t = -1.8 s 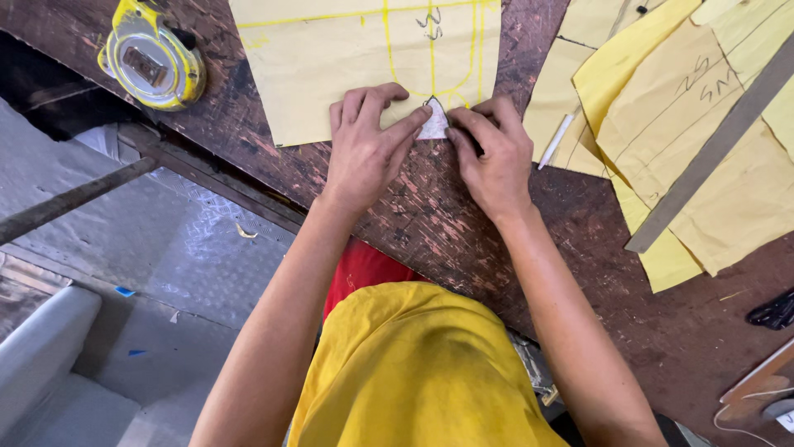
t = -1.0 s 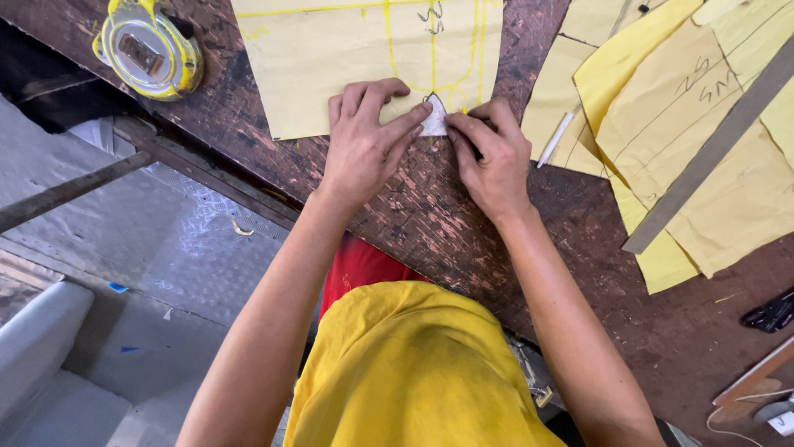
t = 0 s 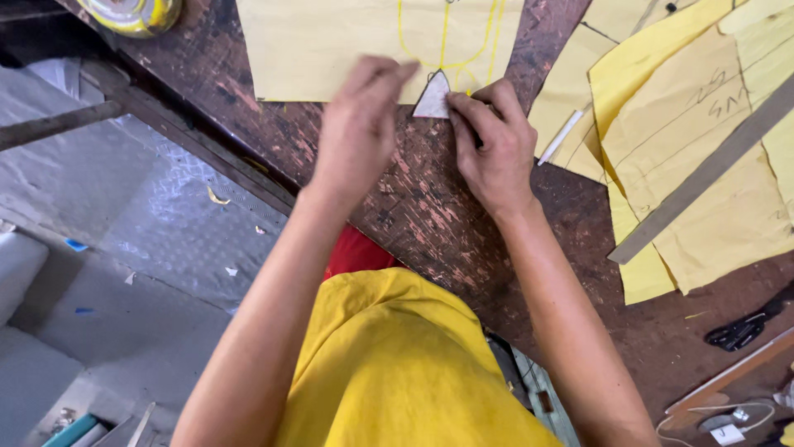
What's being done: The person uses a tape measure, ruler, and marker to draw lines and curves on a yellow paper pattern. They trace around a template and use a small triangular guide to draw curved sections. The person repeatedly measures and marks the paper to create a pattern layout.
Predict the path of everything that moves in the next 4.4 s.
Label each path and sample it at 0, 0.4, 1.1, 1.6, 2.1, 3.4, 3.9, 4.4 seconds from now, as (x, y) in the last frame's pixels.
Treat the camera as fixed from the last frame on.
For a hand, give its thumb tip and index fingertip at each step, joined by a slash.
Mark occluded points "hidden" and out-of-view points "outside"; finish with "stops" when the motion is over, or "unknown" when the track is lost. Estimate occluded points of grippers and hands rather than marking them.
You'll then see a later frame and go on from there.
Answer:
small white triangular guide: (434, 99) (444, 100) (449, 88) (450, 88) (450, 91) (459, 91) (450, 83) (446, 82)
small yellow marking crayon: (469, 93) (475, 95) (485, 57) (456, 52) (456, 54) (461, 56) (449, 45) (451, 47)
left hand: (393, 90)/(421, 61) (412, 110)/(446, 84) (405, 105)/(441, 72) (410, 104)/(444, 73) (409, 106)/(448, 69) (419, 101)/(453, 71) (421, 99)/(445, 67) (417, 102)/(441, 63)
right hand: (454, 116)/(455, 98) (461, 113)/(461, 96) (495, 61)/(493, 43) (474, 58)/(468, 40) (472, 61)/(469, 46) (473, 65)/(474, 46) (463, 51)/(460, 41) (466, 74)/(461, 51)

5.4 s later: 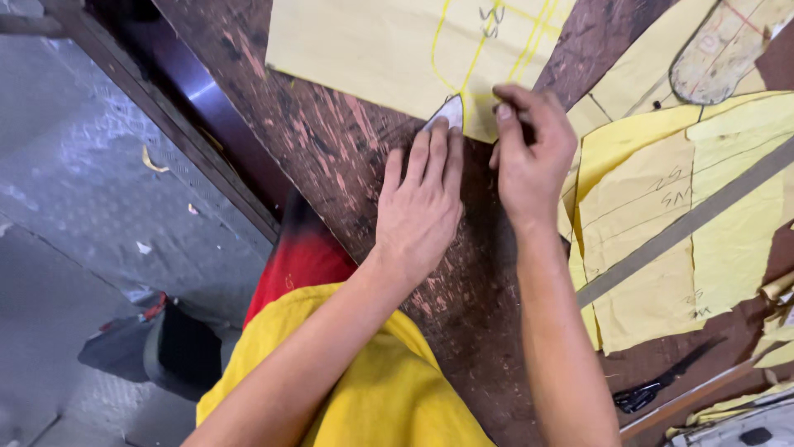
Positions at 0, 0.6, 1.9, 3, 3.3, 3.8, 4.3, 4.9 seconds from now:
small white triangular guide: (448, 115) (451, 119) (440, 115) (424, 114) (434, 105) (434, 106) (426, 110) (438, 104)
small yellow marking crayon: (496, 107) (471, 94) (445, 95) (418, 106) (434, 86) (440, 85) (423, 98) (483, 55)
left hand: (455, 200)/(452, 133) (457, 195)/(456, 131) (456, 184)/(437, 157) (448, 177)/(434, 129) (447, 177)/(435, 123) (446, 176)/(434, 122) (446, 177)/(434, 131) (447, 171)/(442, 116)
right hand: (500, 117)/(500, 97) (484, 96)/(485, 85) (457, 100)/(453, 89) (434, 103)/(424, 96) (448, 87)/(443, 79) (455, 81)/(448, 73) (439, 94)/(434, 89) (494, 58)/(493, 49)

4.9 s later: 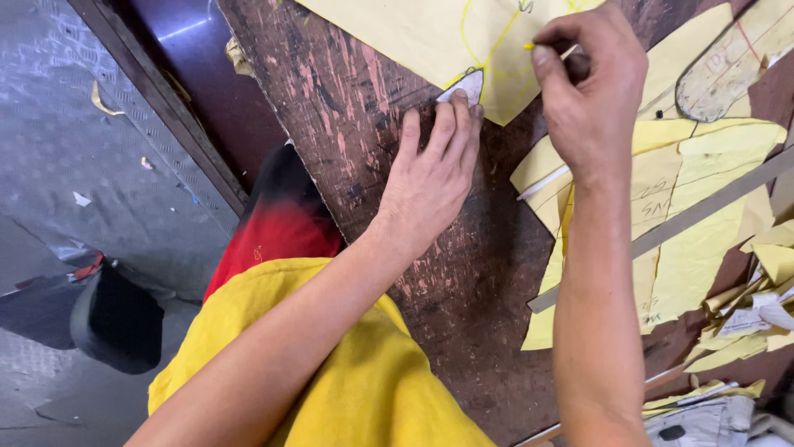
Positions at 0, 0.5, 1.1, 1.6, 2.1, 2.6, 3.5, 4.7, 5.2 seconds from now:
yellow paper pattern with yellow drawn lines: (453, 27) (453, 27) outside outside outside outside outside outside outside
small white triangular guide: (465, 89) (490, 89) (517, 103) (555, 188) (578, 187) (537, 61) (532, 52) (518, 51) (519, 47)
small yellow marking crayon: (530, 46) hidden hidden hidden hidden hidden hidden (559, 42) (559, 37)
left hand: (460, 163)/(468, 103) (458, 167)/(487, 117) (623, 33)/outside outside (525, 130)/(557, 97) (496, 27)/outside (492, 75)/(525, 45) (481, 67)/(520, 34) (481, 62)/(518, 25)
right hand: (540, 52)/(542, 42) (506, 101)/(536, 67) (496, 115)/(544, 101) (571, 199)/(575, 189) (596, 198)/(598, 190) (551, 83)/(566, 66) (555, 71)/(569, 59) (529, 68)/(544, 40) (531, 64)/(546, 38)

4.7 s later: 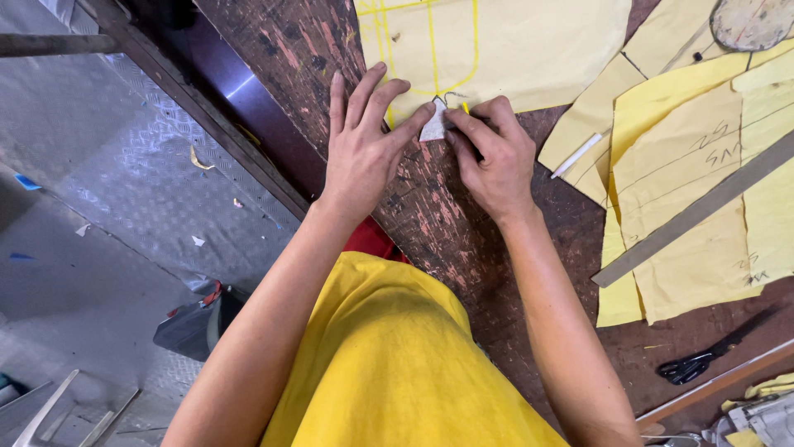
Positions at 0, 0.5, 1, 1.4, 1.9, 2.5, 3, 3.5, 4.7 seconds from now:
small white triangular guide: (433, 123) (432, 120) (434, 109) (429, 105) (439, 112) (442, 104) stops
small yellow marking crayon: (465, 108) (463, 105) (465, 105) (465, 97) (454, 103) (447, 92) (446, 95) (453, 116) (451, 121)
left hand: (409, 140)/(430, 109) (405, 138)/(425, 104) (433, 173)/(437, 121) (429, 174)/(431, 124) (430, 169)/(435, 119) (435, 170)/(436, 122) (435, 170)/(433, 127) (434, 170)/(436, 117) (432, 166)/(434, 114)
right hand: (448, 133)/(449, 111) (447, 131)/(449, 109) (455, 130)/(450, 106) (458, 127)/(454, 103) (465, 107)/(463, 94) (460, 101)/(457, 89) (456, 101)/(455, 90) (463, 118)/(460, 108) (465, 114)/(462, 103)

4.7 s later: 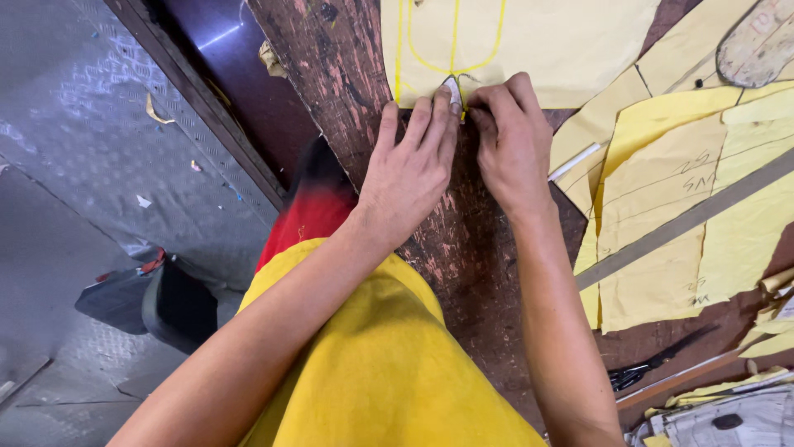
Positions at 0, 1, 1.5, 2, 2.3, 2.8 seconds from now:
small yellow marking crayon: (464, 114) (446, 73) (445, 70) hidden hidden hidden
left hand: (438, 159)/(447, 105) (436, 159)/(438, 109) (438, 155)/(436, 119) (439, 154)/(440, 108) (441, 151)/(443, 107) (441, 152)/(449, 109)
right hand: (479, 109)/(479, 97) (457, 71)/(459, 60) (456, 71)/(456, 62) (463, 125)/(469, 98) (466, 126)/(469, 104) (462, 131)/(475, 113)

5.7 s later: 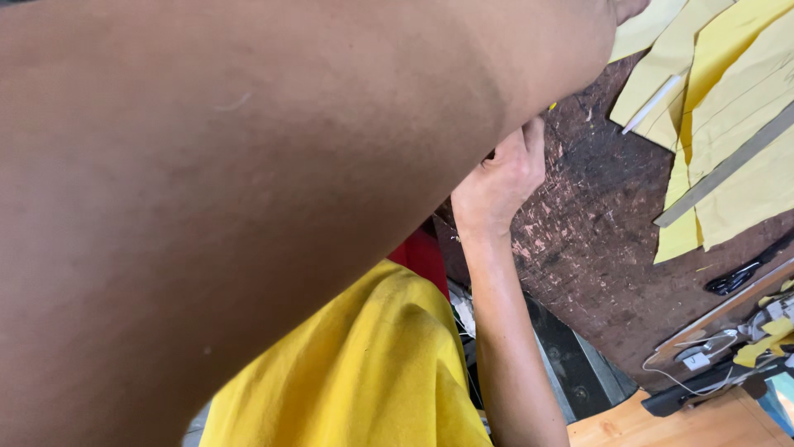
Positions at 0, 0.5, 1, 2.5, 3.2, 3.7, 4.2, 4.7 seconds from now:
yellow paper pattern with yellow drawn lines: hidden (634, 10) (482, 27) (386, 66) (602, 77) outside (568, 50) (612, 55)
small white triangular guide: hidden (511, 96) (448, 140) outside outside outside outside outside
small yellow marking crayon: (552, 107) (518, 117) hidden (474, 207) (537, 243) (578, 267) (563, 266) (748, 213)
yellow tape measure: hidden hidden outside (19, 229) (235, 277) (235, 277) (235, 277) (239, 152)
right hand: (465, 119)/(487, 101) (519, 134)/(526, 125) (463, 148)/(478, 139) (490, 224)/(489, 201) (543, 249)/(580, 210) (540, 280)/(561, 259) (559, 272)/(572, 261) (717, 248)/(729, 225)

